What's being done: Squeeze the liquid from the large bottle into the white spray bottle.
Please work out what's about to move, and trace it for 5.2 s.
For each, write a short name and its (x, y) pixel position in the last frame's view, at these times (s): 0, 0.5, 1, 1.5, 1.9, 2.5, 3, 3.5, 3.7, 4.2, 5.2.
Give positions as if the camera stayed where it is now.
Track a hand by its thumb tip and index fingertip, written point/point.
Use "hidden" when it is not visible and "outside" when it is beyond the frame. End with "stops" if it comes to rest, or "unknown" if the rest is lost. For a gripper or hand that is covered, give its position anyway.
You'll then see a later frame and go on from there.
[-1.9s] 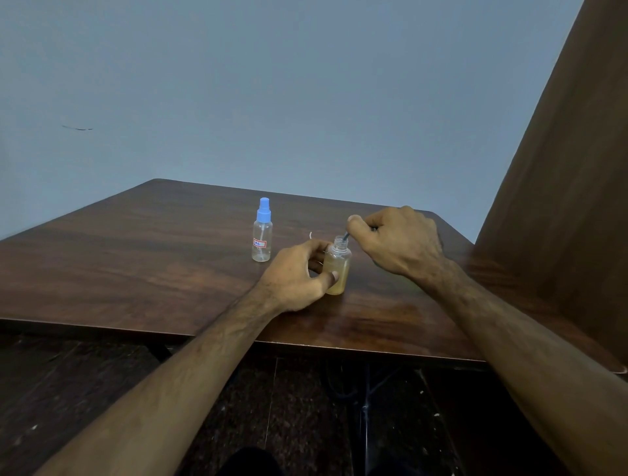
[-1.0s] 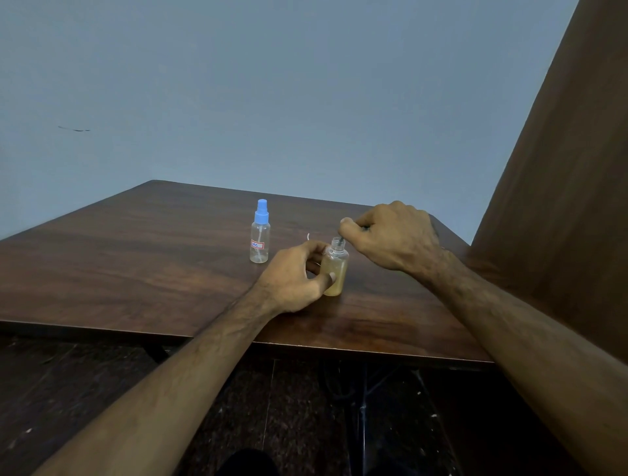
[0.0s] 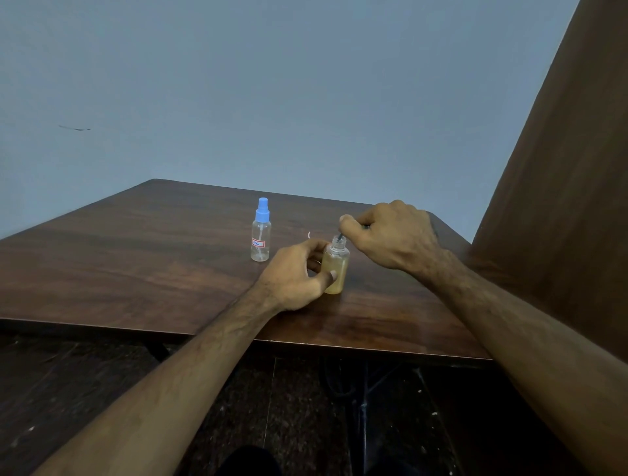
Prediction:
large blue-grey pump bottle: (389, 248) (389, 251) (390, 254) (390, 256) (390, 269) stops

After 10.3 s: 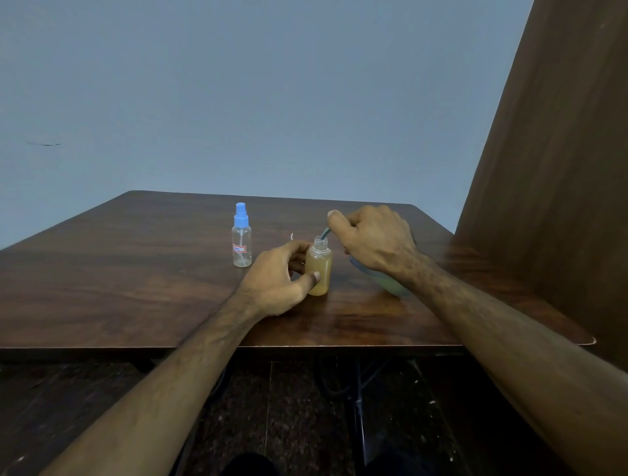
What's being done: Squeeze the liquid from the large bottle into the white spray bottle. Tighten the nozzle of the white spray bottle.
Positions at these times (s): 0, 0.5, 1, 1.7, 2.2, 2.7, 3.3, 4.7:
large blue-grey pump bottle: (376, 268) (376, 268) (376, 267) (374, 267) (372, 269) (373, 269) (371, 267) (377, 233)
left hand: (320, 274)/(318, 250) (319, 274)/(318, 250) (318, 274)/(317, 248) (318, 273)/(317, 247) (318, 275)/(317, 250) (321, 275)/(318, 250) (318, 275)/(316, 250) (293, 258)/(303, 232)
right hand: (333, 207)/(350, 244) (338, 208)/(350, 244) (337, 206)/(351, 242) (334, 209)/(353, 247) (331, 209)/(357, 247) (331, 210)/(357, 247) (330, 209)/(356, 245) (380, 171)/(368, 193)

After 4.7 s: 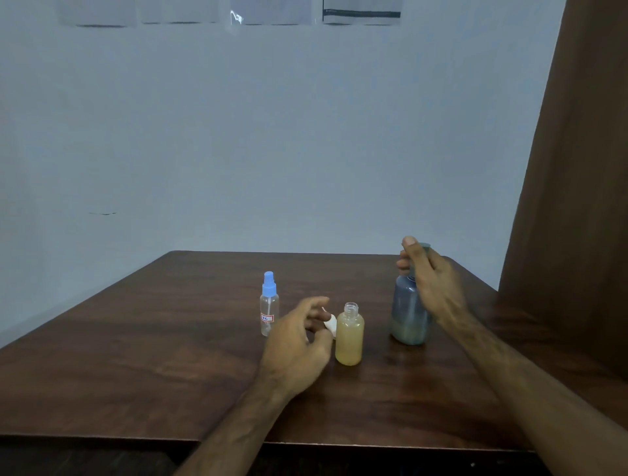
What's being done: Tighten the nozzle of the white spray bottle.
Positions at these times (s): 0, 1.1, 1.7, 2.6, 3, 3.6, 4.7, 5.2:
white spray nozzle with tube: (331, 325) (329, 324) (346, 265) (365, 273) (351, 294) (351, 299) stops
left hand: (321, 331)/(331, 302) (303, 326)/(304, 325) (327, 333)/(323, 325) (353, 347)/(343, 327) (352, 348)/(343, 323) (353, 347)/(341, 329) (355, 350)/(343, 326) (352, 348)/(345, 322)
right hand: (409, 238)/(398, 257) (317, 318)/(337, 312) (331, 263)/(338, 258) (358, 265)/(358, 262) (344, 305)/(338, 292) (350, 315)/(342, 281) (339, 311)/(347, 284) (349, 309)/(346, 278)

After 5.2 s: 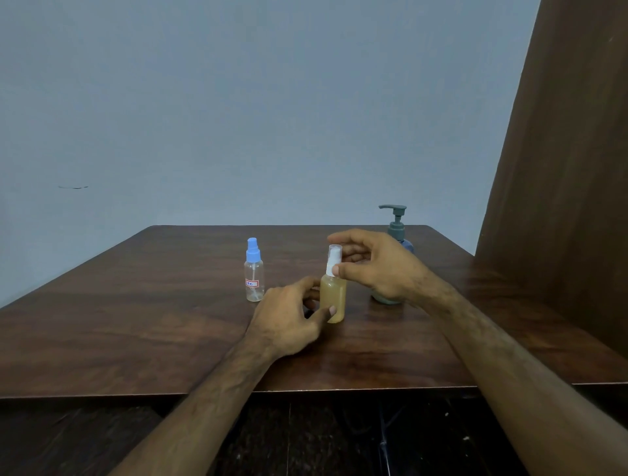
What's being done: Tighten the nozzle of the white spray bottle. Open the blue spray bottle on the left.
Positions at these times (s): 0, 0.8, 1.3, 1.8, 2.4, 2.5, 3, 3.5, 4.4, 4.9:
small clear bottle of yellow liquid: (333, 297) (333, 297) (331, 299) (331, 300) (331, 301) (331, 299) (318, 282) (309, 244) (305, 235) (305, 235)
white spray nozzle with tube: (334, 260) (334, 261) (332, 262) (331, 261) (332, 261) (332, 260) (319, 249) (309, 220) (304, 213) (304, 213)
small clear bottle with label: (254, 281) (254, 281) (254, 281) (254, 281) (254, 281) (254, 281) (254, 281) (252, 274) (259, 278) (320, 297)
blue spray nozzle with tube: (253, 250) (253, 250) (253, 250) (253, 250) (253, 250) (253, 250) (253, 250) (253, 250) (261, 252) (320, 265)
left hand: (336, 306)/(329, 283) (334, 306)/(331, 289) (342, 306)/(332, 292) (336, 305)/(327, 295) (336, 305)/(329, 293) (338, 307)/(329, 294) (266, 261)/(244, 234) (271, 279)/(255, 266) (269, 283)/(256, 277) (329, 306)/(317, 291)
right hand: (332, 270)/(328, 241) (331, 273)/(329, 255) (326, 273)/(326, 260) (322, 270)/(328, 270) (319, 270)/(332, 275) (319, 271)/(329, 274) (308, 281)/(321, 260) (300, 241)/(314, 237) (287, 241)/(301, 225) (335, 273)/(333, 256)

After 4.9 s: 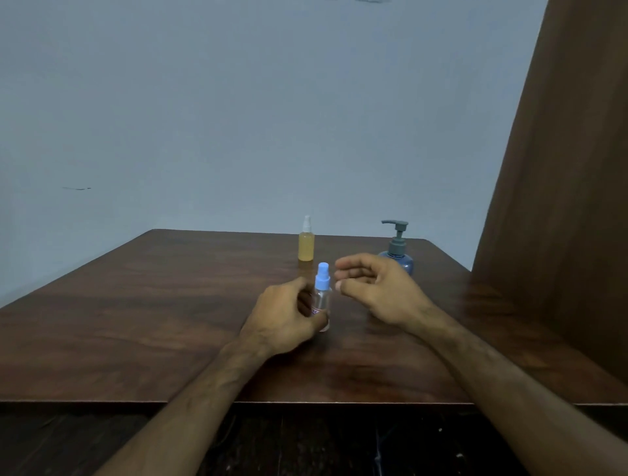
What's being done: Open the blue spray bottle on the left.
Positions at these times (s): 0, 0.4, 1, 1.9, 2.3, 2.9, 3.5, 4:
small clear bottle with label: (322, 309) (315, 307) (317, 306) (316, 306) (317, 305) (317, 304) (307, 297) (306, 295)
blue spray nozzle with tube: (322, 277) (318, 273) (320, 272) (318, 271) (319, 271) (319, 270) (342, 230) (335, 284)
left hand: (330, 318)/(318, 303) (322, 313)/(319, 296) (320, 307)/(318, 299) (320, 307)/(319, 293) (321, 306)/(319, 291) (322, 307)/(319, 288) (312, 305)/(311, 291) (313, 307)/(308, 294)
right hand: (337, 286)/(335, 269) (305, 280)/(320, 272) (308, 280)/(317, 261) (321, 279)/(320, 248) (316, 282)/(318, 251) (320, 281)/(317, 256) (337, 234)/(340, 222) (332, 289)/(336, 282)

